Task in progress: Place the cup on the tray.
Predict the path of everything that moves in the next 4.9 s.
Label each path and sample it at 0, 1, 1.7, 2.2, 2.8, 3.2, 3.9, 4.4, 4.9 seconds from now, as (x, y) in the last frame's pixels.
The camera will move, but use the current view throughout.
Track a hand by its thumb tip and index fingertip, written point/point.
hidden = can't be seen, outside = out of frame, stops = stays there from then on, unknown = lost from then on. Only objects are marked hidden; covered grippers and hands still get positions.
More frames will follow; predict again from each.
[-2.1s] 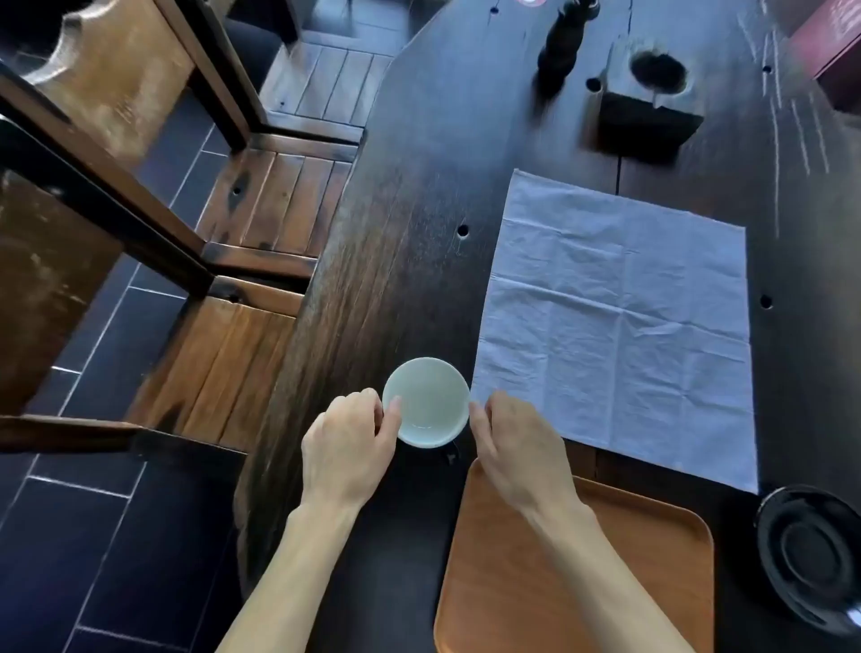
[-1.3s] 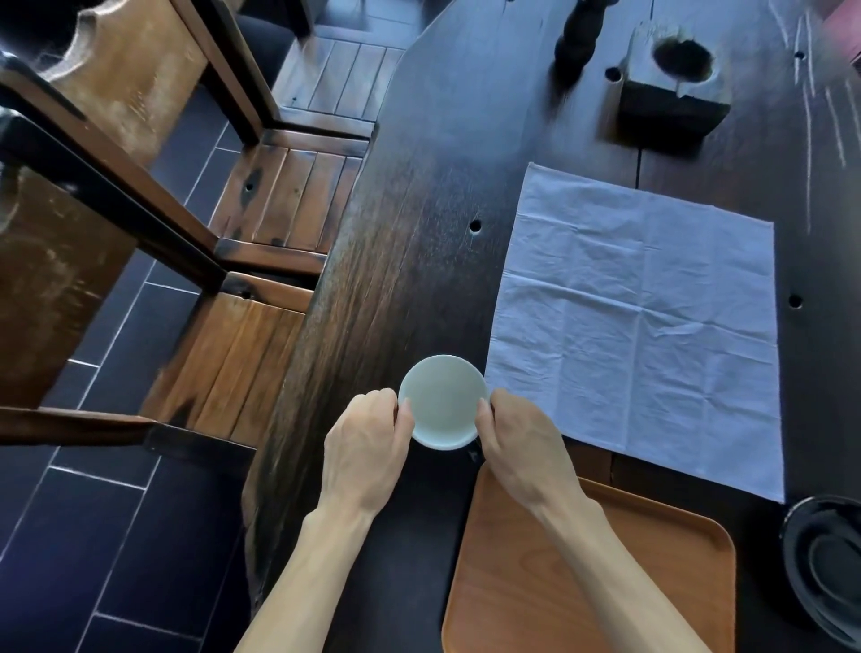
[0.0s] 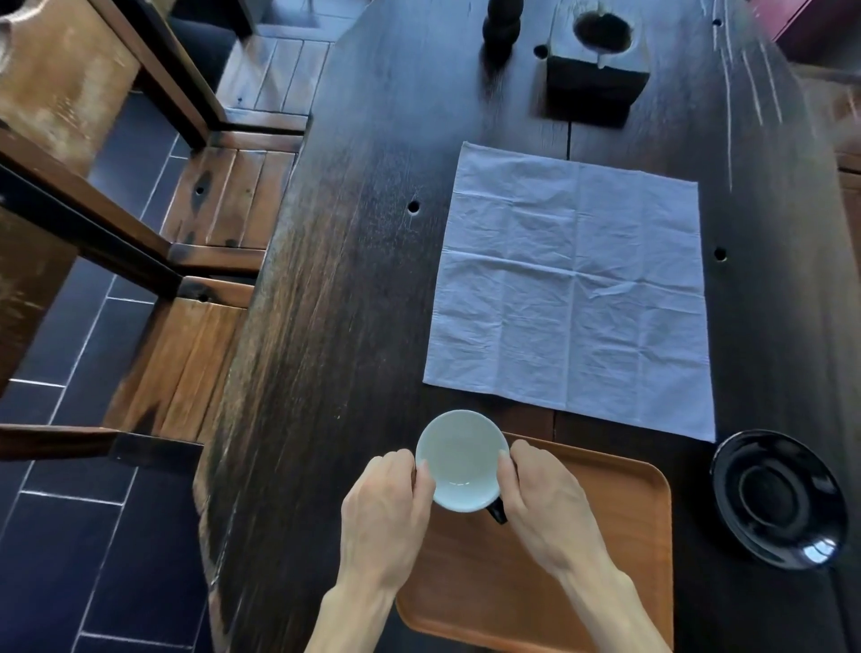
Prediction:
left hand: (422, 464)/(407, 499) (430, 427)/(408, 453) (422, 454)/(396, 488) (424, 451)/(406, 480) (422, 443)/(408, 467) (424, 436)/(408, 463) (425, 448)/(401, 480) (423, 450)/(401, 482) (437, 454)/(416, 491)
right hand: (504, 452)/(519, 489) (513, 461)/(531, 499) (522, 456)/(536, 493) (506, 470)/(524, 518) (500, 469)/(519, 513) (497, 470)/(511, 509) (504, 425)/(513, 442) (505, 423)/(513, 440) (612, 449)/(617, 490)

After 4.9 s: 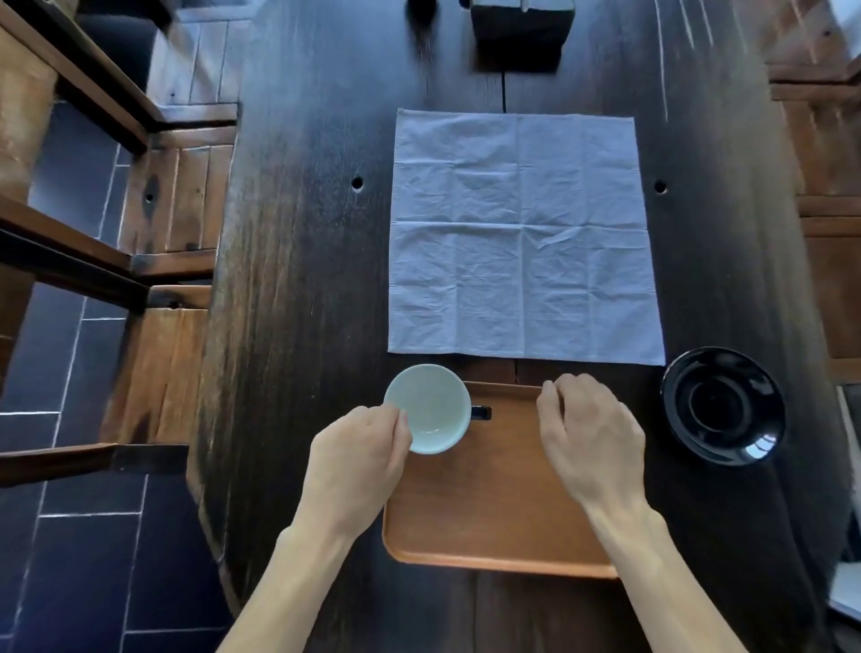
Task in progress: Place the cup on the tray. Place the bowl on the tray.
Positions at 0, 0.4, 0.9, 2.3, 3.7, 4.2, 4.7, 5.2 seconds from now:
shallow glossy black bowl: (722, 405) (722, 405) (722, 405) (726, 406) (651, 438) (590, 459) (575, 454) (580, 446)
left hand: (397, 413)/(382, 448) (481, 445)/(468, 478) (613, 449)/(601, 473) (676, 375)/(659, 393) (593, 415)/(583, 449) (533, 441)/(526, 474) (516, 434)/(511, 469) (525, 423)/(516, 459)
right hand: (557, 384)/(564, 420) (595, 451)/(596, 483) (725, 483)/(727, 516) (800, 411)/(808, 437) (721, 429)/(735, 464) (658, 445)/(659, 478) (637, 444)/(636, 470) (641, 438)/(644, 466)

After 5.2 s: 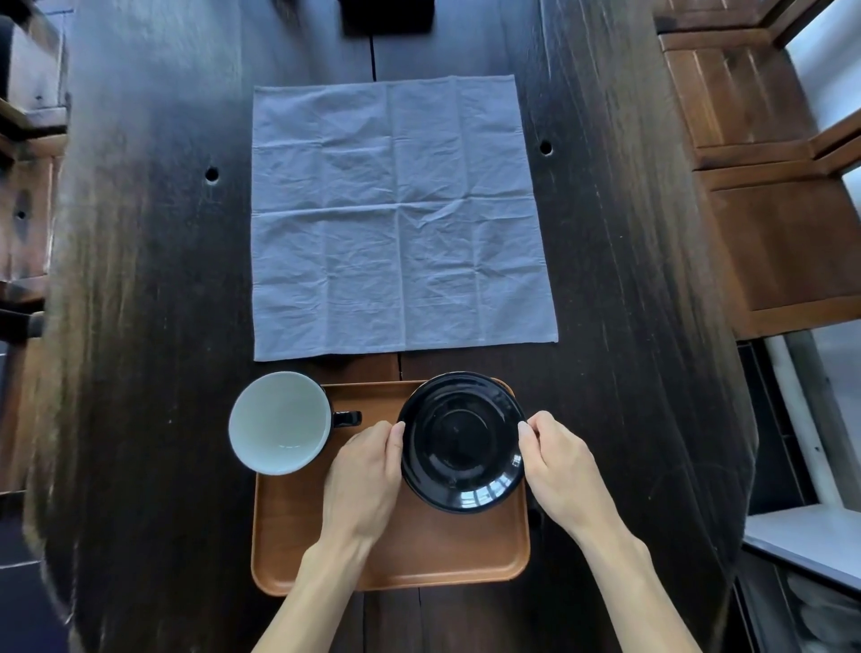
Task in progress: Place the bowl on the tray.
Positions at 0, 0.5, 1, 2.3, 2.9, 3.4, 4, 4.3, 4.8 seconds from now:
left hand: (397, 424)/(388, 465) (401, 414)/(390, 456) (404, 454)/(384, 493) (409, 454)/(400, 481) (407, 425)/(402, 448) (400, 449)/(398, 472) (404, 449)/(397, 480) (400, 425)/(393, 458) (385, 424)/(390, 459)
right hand: (527, 424)/(530, 454) (525, 416)/(531, 452) (509, 386)/(532, 416) (515, 387)/(529, 420) (529, 417)/(545, 452) (510, 383)/(532, 417) (519, 393)/(542, 427) (532, 419)/(548, 450) (533, 421)/(550, 456)

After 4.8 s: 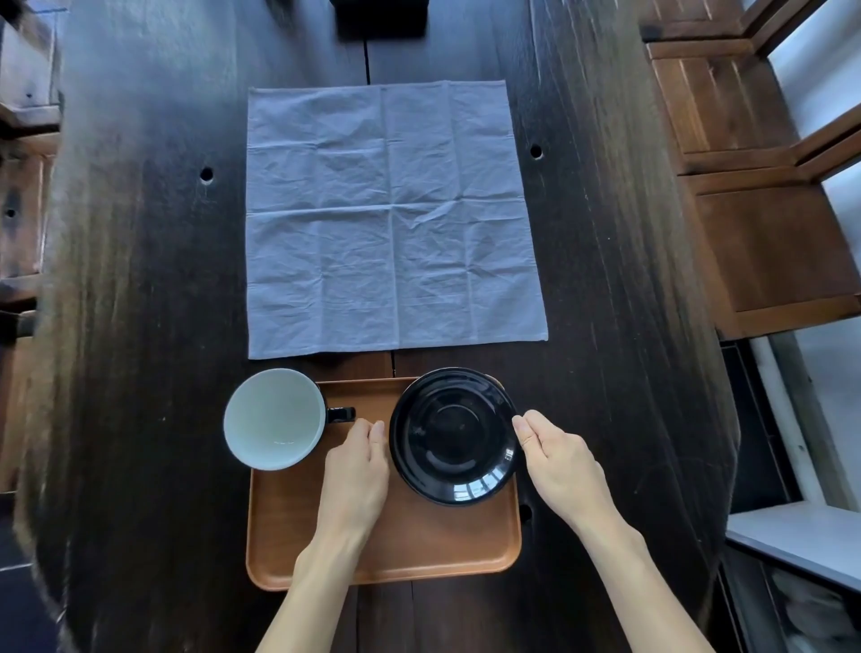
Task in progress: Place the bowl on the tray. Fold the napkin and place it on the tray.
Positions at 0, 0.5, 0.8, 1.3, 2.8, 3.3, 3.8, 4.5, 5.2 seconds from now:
pale blue cloth napkin: (391, 210) (391, 210) (391, 210) (391, 210) (391, 210) (391, 210) (391, 210) (392, 210) (373, 178)
left hand: (379, 420)/(383, 455) (380, 440)/(373, 480) (364, 460)/(360, 492) (349, 366)/(348, 395) (285, 112)/(284, 136) (258, 75)/(252, 92) (258, 95)/(254, 84) (254, 84)/(247, 85) (196, 28)/(203, 27)
right hand: (524, 417)/(540, 451) (546, 425)/(546, 458) (504, 440)/(510, 462) (473, 392)/(486, 403) (447, 126)/(463, 134) (476, 88)/(490, 82) (483, 94)/(495, 82) (495, 87)/(503, 87) (502, 35)/(509, 28)

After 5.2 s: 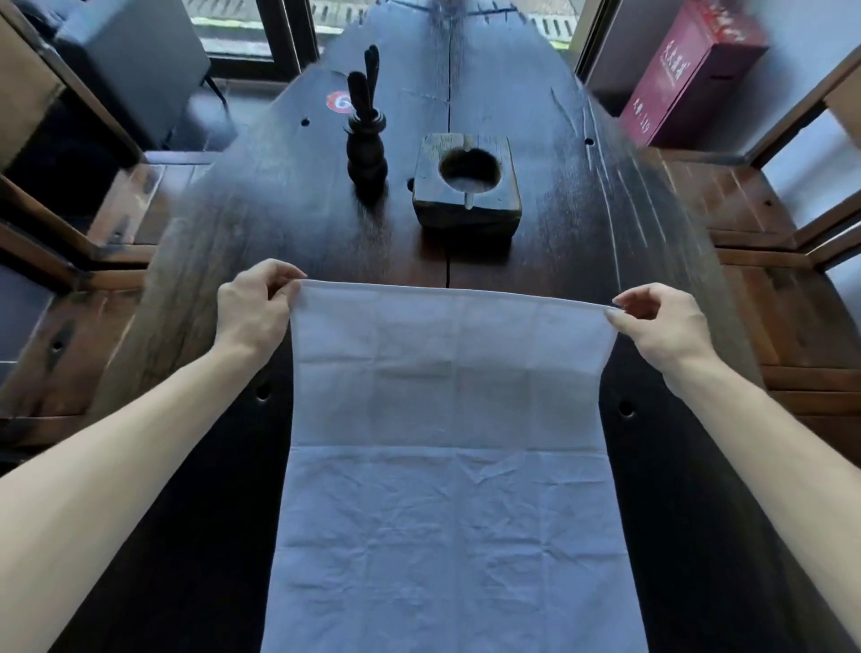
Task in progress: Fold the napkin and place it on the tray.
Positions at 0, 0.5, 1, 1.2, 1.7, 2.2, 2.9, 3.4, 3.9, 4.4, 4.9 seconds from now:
pale blue cloth napkin: (453, 458) (445, 542) (452, 650) (455, 643) (458, 598) (456, 580) (453, 562) stops
left hand: (294, 280)/(301, 274) (217, 365)/(225, 363) (213, 570)/(223, 568) (209, 631)/(218, 635) outside outside (281, 550)/(285, 550) (415, 530)/(422, 477) (376, 493)/(388, 455) (455, 450)/(457, 436) (589, 458)/(593, 448)
right hand: (605, 309)/(613, 303) (667, 382)/(664, 382) (715, 546)/(716, 551) (704, 602)/(703, 605) (674, 648)/(672, 647) outside (618, 543)/(609, 535) (473, 504)/(475, 463) (557, 477)/(561, 434) (619, 524)/(633, 524) (637, 635)/outside

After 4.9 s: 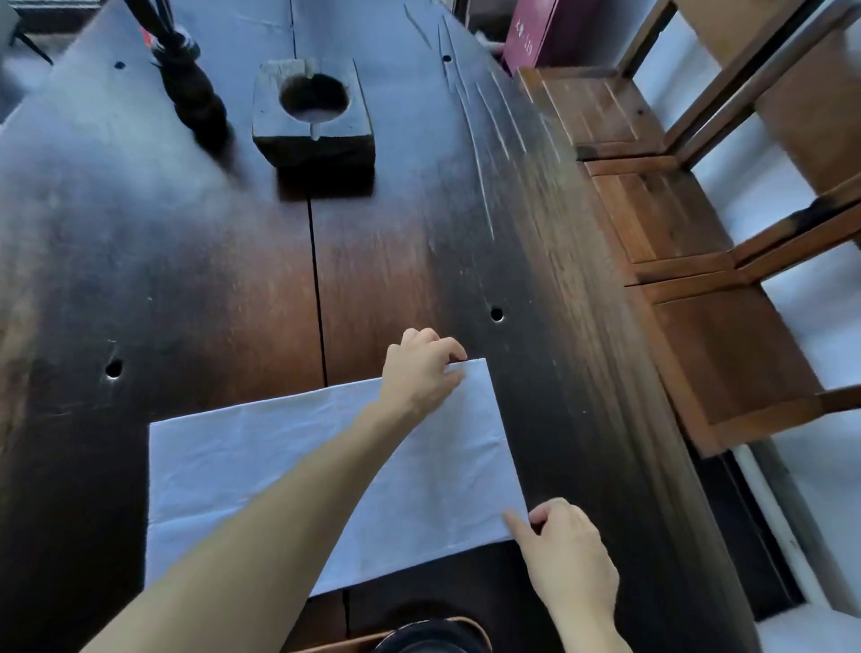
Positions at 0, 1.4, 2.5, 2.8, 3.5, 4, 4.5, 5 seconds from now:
pale blue cloth napkin: (323, 471) (327, 372) (320, 378) (329, 397) (338, 403) (338, 403) (346, 403) (343, 409)
left hand: (461, 363)/(466, 354) (246, 168)/(238, 173) (222, 535)/(209, 540) (242, 584)/(229, 596) (227, 491)/(243, 490) (230, 295)/(233, 291) (258, 270)/(248, 263) (248, 268)/(242, 267)
right hand: (509, 503)/(527, 522) (467, 234)/(467, 225) (424, 496)/(415, 489) (440, 545)/(423, 543) (431, 469)/(424, 459) (401, 293)/(402, 291) (390, 258)/(393, 253) (393, 254)/(396, 257)

